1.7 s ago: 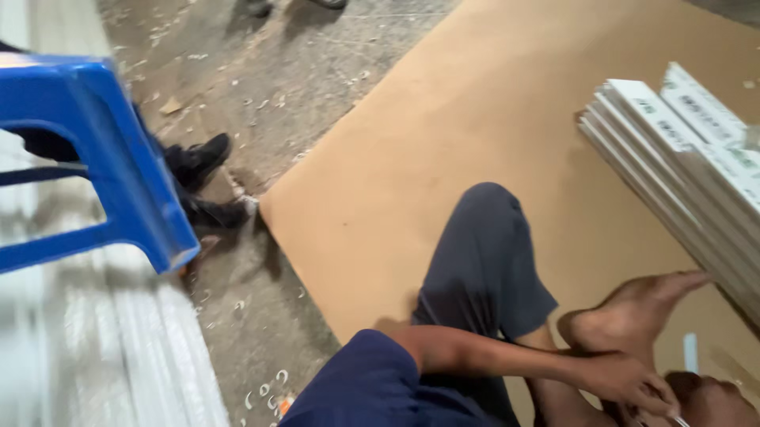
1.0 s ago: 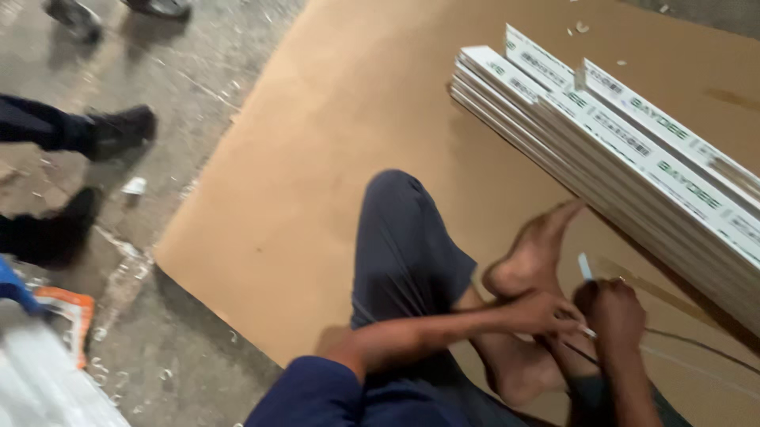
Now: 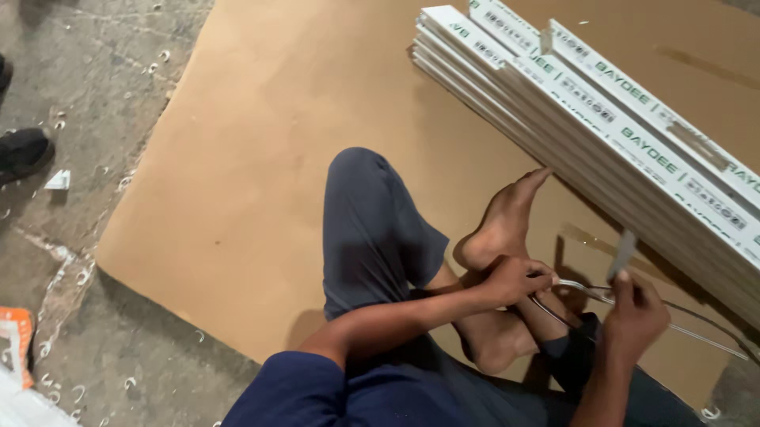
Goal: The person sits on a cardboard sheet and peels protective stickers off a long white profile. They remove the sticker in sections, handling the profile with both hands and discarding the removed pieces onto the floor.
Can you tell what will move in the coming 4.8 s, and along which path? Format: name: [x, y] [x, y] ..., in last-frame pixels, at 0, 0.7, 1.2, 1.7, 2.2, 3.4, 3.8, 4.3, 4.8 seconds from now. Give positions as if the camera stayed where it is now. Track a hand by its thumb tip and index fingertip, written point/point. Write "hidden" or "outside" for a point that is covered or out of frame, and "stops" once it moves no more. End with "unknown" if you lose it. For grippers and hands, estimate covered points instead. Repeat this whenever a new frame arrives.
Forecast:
small metal cutter blade: [622, 255] [576, 304] [570, 301] [566, 293] [558, 298] [564, 317] [573, 319] [573, 320] [571, 314]
short dark seal strip: [677, 308] [684, 311] [647, 302] [647, 301] [648, 301] [659, 306] stops
left hand: [554, 279]/[554, 283] [565, 292]/[564, 294] [554, 287]/[557, 286] [559, 291]/[558, 289] [554, 292]/[549, 292] [566, 302]/[566, 297] [573, 314]/[580, 300] [568, 323]/[592, 297] [562, 316]/[584, 291]
right hand: [619, 276]/[612, 282] [574, 318]/[566, 312] [567, 310]/[569, 304] [562, 311]/[561, 305] [560, 311]/[559, 307] [574, 327]/[557, 315] [570, 333]/[564, 332] [576, 339]/[573, 341] [573, 335]/[574, 341]

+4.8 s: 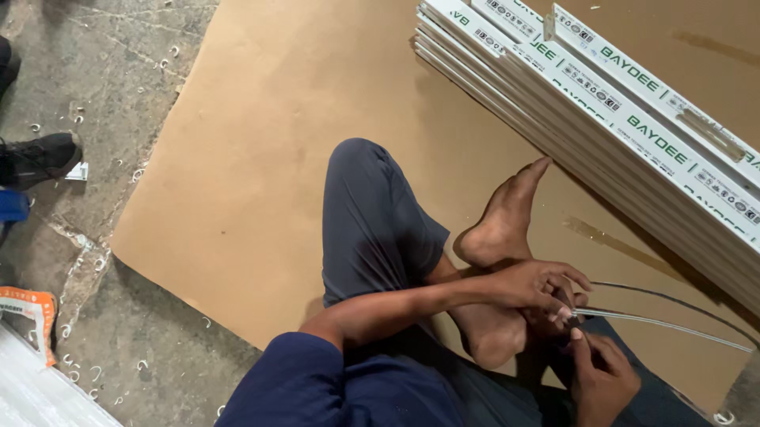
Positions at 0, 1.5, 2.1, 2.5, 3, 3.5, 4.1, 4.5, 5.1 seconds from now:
small metal cutter blade: [572, 311] [587, 237] stops
short dark seal strip: [665, 302] [679, 318] [662, 310] stops
long gray seal strip: hidden outside outside outside outside [560, 318] outside outside outside
left hand: [564, 313]/[588, 288] [522, 241]/[532, 213] [534, 315]/[556, 290] [558, 332]/[578, 305] [548, 281]/[560, 236] [463, 269]/[472, 253] [469, 266]/[475, 249] [467, 261]/[469, 249] [467, 262]/[463, 251]
right hand: [575, 332]/[576, 338] [675, 310]/[642, 266] [680, 421]/[535, 281] outside/[550, 296] [548, 294]/[572, 248] [575, 343]/[595, 326] [449, 234]/[543, 164] [462, 216]/[547, 159] [500, 178]/[532, 157]

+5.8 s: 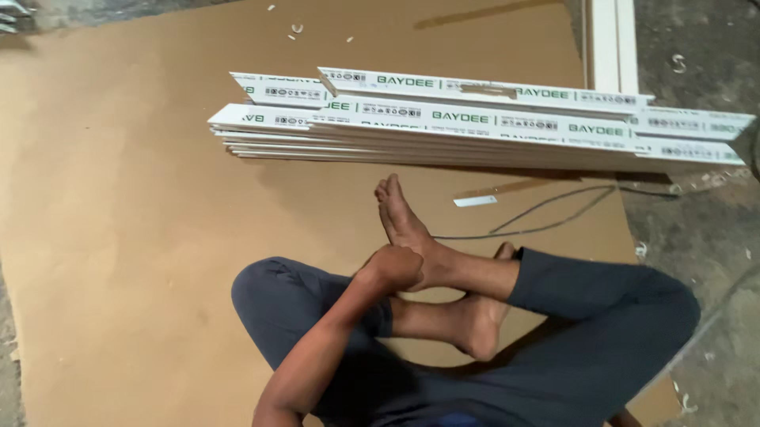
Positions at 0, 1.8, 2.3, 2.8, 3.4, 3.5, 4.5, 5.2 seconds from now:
small metal cutter blade: [475, 200] [475, 200] [475, 200] [475, 200] [475, 200] [475, 200] [471, 202] [442, 206]
long gray seal strip: [701, 332] hidden hidden hidden hidden hidden [681, 306] [681, 306]
short white mitered profile: hidden hidden hidden hidden [205, 247] [199, 248] [197, 314] [227, 281]
crumpled protective sticker: hidden hidden hidden hidden hidden hidden [140, 252] [203, 176]
right hand: [381, 217]/[387, 177] [444, 134]/[425, 144] [433, 145]/[416, 151] [423, 166]/[404, 165] [395, 260]/[374, 255] [396, 264]/[376, 258] [492, 203]/[488, 194] [454, 207]/[455, 203]

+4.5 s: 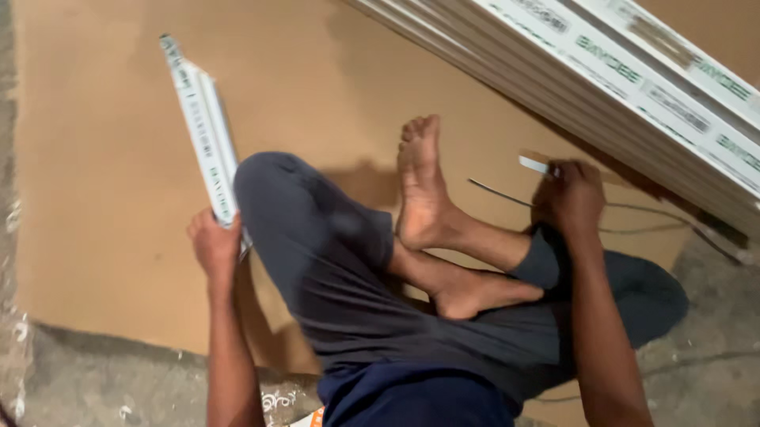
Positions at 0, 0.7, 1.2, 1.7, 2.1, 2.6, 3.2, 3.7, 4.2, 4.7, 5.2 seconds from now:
small metal cutter blade: [537, 166] [503, 154] [477, 160] [465, 151] [453, 146] [435, 129] [432, 123] [434, 136] [468, 156] stops
short white mitered profile: [207, 142] [250, 124] [358, 97] [358, 130] [352, 133] [351, 136] [354, 135] stops
crumpled protective sticker: [167, 45] outside [443, 78] [438, 96] [453, 97] [457, 91] [462, 91] [459, 91] [441, 72] [438, 79] [436, 85]
left hand: [239, 214]/[216, 212] [244, 188]/[214, 171] [336, 115]/[338, 87] [381, 121]/[380, 98] [451, 103]/[457, 99] [460, 102]/[467, 93] [459, 104]/[470, 91] [458, 98]/[465, 93] [449, 76]/[449, 73] [447, 121]/[440, 104] [437, 87]/[427, 86]
right hand: [556, 178]/[558, 167] [511, 162]/[515, 158] [485, 168]/[493, 156] [474, 161]/[469, 155] [465, 162]/[466, 147] [450, 145]/[453, 140] [439, 140]/[441, 136] [441, 159]/[446, 156] [478, 173]/[483, 173] stops

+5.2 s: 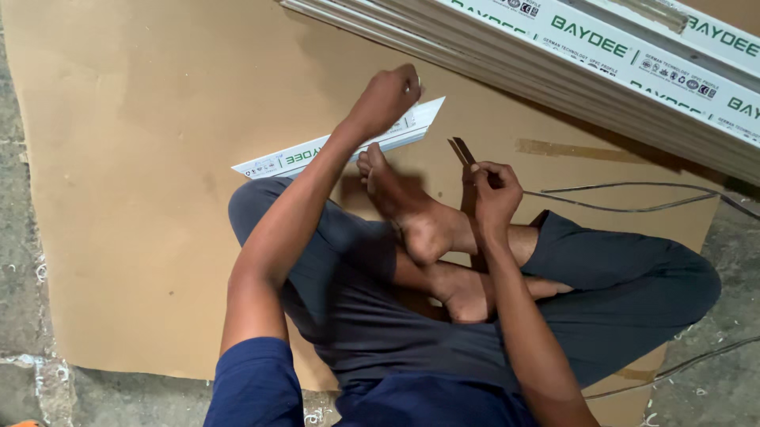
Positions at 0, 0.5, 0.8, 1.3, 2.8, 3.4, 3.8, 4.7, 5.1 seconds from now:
small metal cutter blade: [465, 154] [471, 148] [469, 148] [505, 167] [475, 172] [471, 170] [471, 170] [456, 169] [454, 168]
short white mitered profile: [337, 146] [337, 146] [340, 145] [349, 120] [387, 123] stops
crumpled protective sticker: [418, 87] [247, 34] hidden hidden hidden hidden hidden hidden hidden
left hand: [420, 88]/[410, 88] [364, 84]/[362, 68] [409, 133]/[404, 105] [409, 170]/[424, 149] [421, 181]/[423, 177] [426, 179]/[418, 179] [429, 182]/[422, 180] [429, 175]/[422, 169] [427, 175]/[419, 171]
right hand: [478, 168]/[478, 168] [479, 163]/[484, 155] [480, 166]/[484, 151] [486, 177]/[494, 160] [479, 172]/[490, 149] [472, 172]/[486, 149] [473, 171]/[485, 148] [457, 167]/[466, 151] [456, 166]/[462, 154]

